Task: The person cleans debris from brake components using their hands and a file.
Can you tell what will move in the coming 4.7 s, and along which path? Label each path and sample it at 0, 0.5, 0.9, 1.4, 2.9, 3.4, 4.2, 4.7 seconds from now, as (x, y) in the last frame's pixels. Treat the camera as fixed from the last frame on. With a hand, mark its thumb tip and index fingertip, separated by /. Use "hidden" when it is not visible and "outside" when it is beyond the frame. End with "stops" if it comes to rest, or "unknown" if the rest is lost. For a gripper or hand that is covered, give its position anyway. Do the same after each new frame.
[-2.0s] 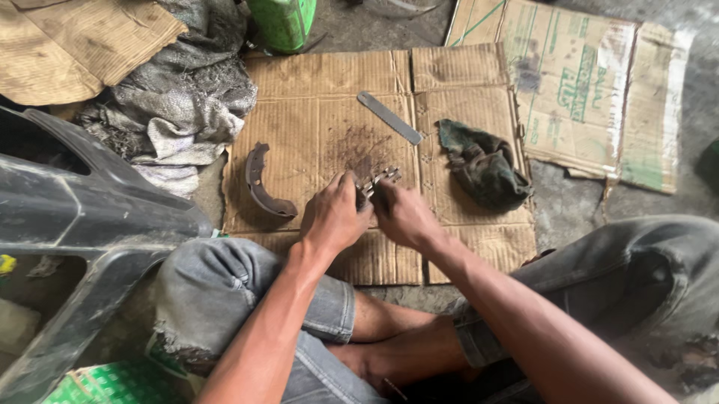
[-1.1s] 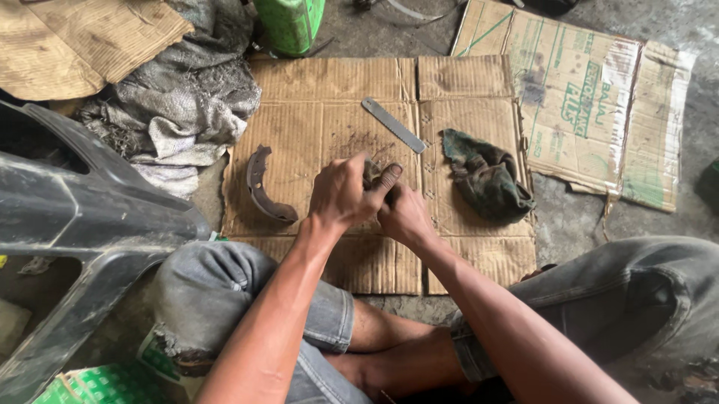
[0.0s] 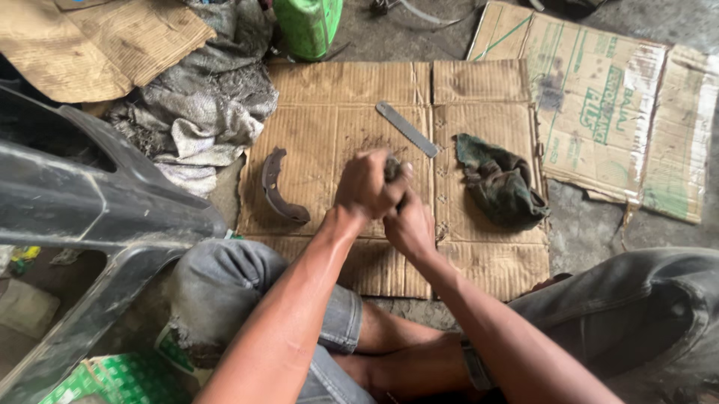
curved metal brake shoe: (392, 173) (395, 176) (393, 176) (393, 177) (388, 181) (384, 190) (377, 198) (365, 205)
small dark piece of sandpaper: hidden hidden hidden hidden (403, 192) (429, 150) (395, 189) (404, 182)
left hand: (408, 172)/(385, 179) (415, 175)/(388, 183) (412, 173)/(387, 179) (415, 173)/(387, 178) (410, 171)/(388, 179) (407, 176)/(379, 185) (397, 175)/(374, 184) (367, 183)/(352, 195)
right hand: (386, 200)/(394, 196) (385, 182)/(394, 186) (384, 183)/(395, 183) (391, 201)/(394, 187) (392, 195)/(394, 194) (426, 148)/(434, 152) (390, 192)/(397, 179) (401, 178)/(410, 188)

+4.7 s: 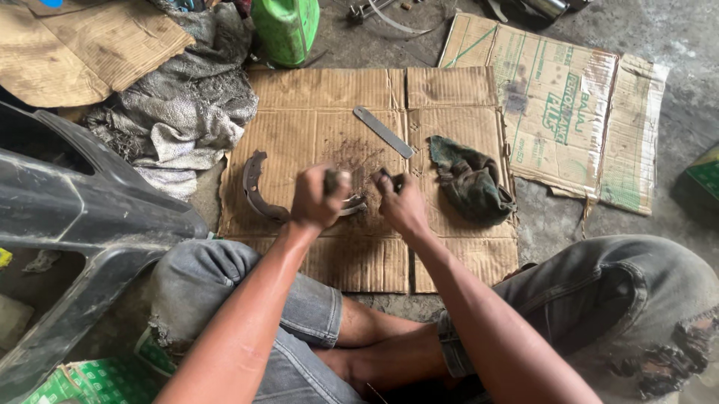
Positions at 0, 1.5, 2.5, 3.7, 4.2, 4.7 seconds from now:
small dark piece of sandpaper: (383, 180) (364, 199) (377, 192) (365, 199) stops
left hand: (347, 178)/(333, 191) (327, 155)/(326, 175) (326, 154)/(326, 175) (326, 156)/(327, 173) (329, 155)/(328, 174) (335, 156)/(332, 174)
right hand: (381, 175)/(390, 186) (364, 190)/(361, 187) (373, 193)/(389, 170) (367, 196)/(361, 193) (365, 198)/(355, 194) (368, 199)/(354, 197)

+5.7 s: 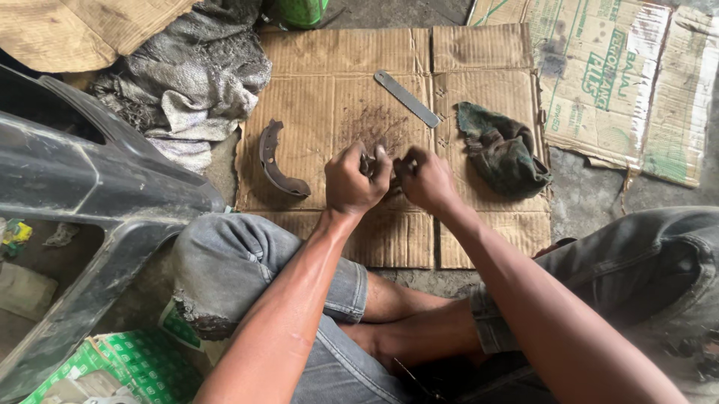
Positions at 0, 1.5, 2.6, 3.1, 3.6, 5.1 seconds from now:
curved metal brake shoe: (372, 173) (377, 176) (395, 184) (398, 183) stops
small dark piece of sandpaper: (401, 169) (407, 173) (454, 181) (415, 180) stops
left hand: (382, 147)/(368, 165) (385, 155)/(372, 166) (377, 198)/(410, 151) (377, 177)/(394, 142) (384, 182)/(396, 149) (390, 190)/(392, 143)
right hand: (402, 164)/(403, 165) (406, 165)/(414, 171) (447, 167)/(462, 152) (412, 171)/(425, 169) (413, 168)/(423, 165) (413, 168)/(423, 170)

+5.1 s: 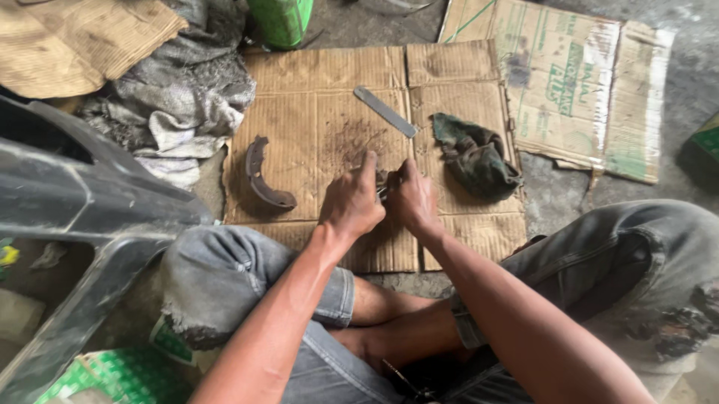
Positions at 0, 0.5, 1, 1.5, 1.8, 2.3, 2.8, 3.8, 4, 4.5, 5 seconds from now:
small dark piece of sandpaper: (393, 182) (428, 158) (393, 186) (398, 187) (396, 189) (400, 175) (398, 181) (397, 184) (396, 186) (419, 158) (393, 184)
left hand: (370, 195)/(370, 151) (364, 199)/(367, 159) (369, 193)/(369, 164) (375, 189)/(378, 164) (373, 188)/(379, 157) (376, 193)/(377, 158) (373, 186)/(379, 165) (373, 188)/(378, 162) (380, 190)/(380, 157) (373, 193)/(373, 155) (373, 190)/(372, 154)
right hand: (392, 174)/(401, 176) (432, 148)/(440, 153) (394, 179)/(408, 188) (398, 180)/(409, 194) (398, 183)/(408, 195) (398, 170)/(408, 170) (397, 174)/(403, 195) (397, 180)/(404, 195) (395, 186)/(399, 190) (418, 147)/(422, 166) (393, 180)/(401, 198)

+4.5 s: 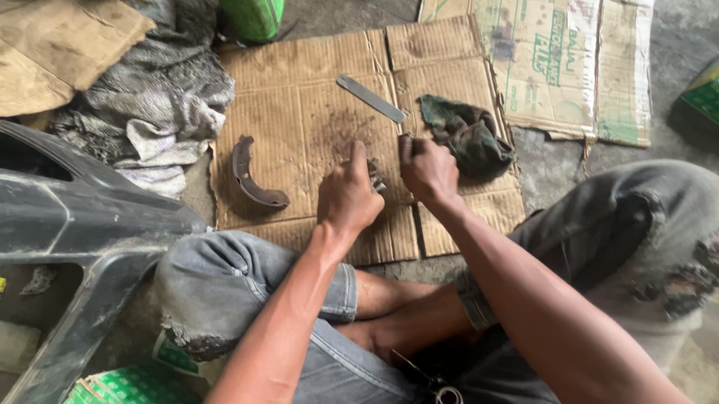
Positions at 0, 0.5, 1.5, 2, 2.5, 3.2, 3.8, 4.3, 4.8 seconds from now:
curved metal brake shoe: (374, 176) (372, 176) (369, 180) (363, 180) (357, 173) (363, 179) (363, 174) stops
small dark piece of sandpaper: (406, 147) (382, 176) (383, 174) (380, 177) (378, 179) (374, 176) stops
right hand: (404, 136)/(410, 155) (381, 172)/(391, 189) (383, 165)/(389, 181) (380, 167)/(384, 190) (381, 166)/(383, 192) (375, 159)/(380, 178) (373, 159)/(375, 183) (375, 163)/(379, 185) (374, 162)/(383, 183)

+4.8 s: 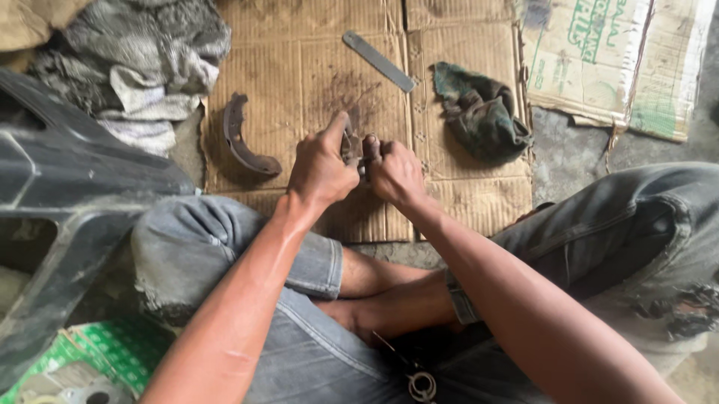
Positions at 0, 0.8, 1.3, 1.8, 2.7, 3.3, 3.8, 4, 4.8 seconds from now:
curved metal brake shoe: (352, 149) (352, 148) (353, 145) (352, 142) (329, 162) (332, 162) (315, 176) (321, 182) (349, 181)
small dark piece of sandpaper: (370, 150) (370, 147) (370, 155) (371, 146) (398, 139) (401, 139) (397, 143) (388, 140) (359, 134)
left hand: (352, 154)/(346, 120) (347, 158)/(344, 113) (347, 157)/(343, 113) (348, 152)/(343, 108) (335, 157)/(312, 140) (326, 150)/(307, 139) (290, 105)/(315, 146) (316, 109)/(344, 153) (328, 126)/(353, 160)
right hand: (371, 139)/(381, 163) (370, 132)/(379, 152) (373, 146)/(384, 167) (372, 143)/(382, 164) (399, 121)/(403, 144) (402, 121)/(404, 145) (394, 122)/(393, 144) (389, 122)/(388, 133) (356, 131)/(364, 129)

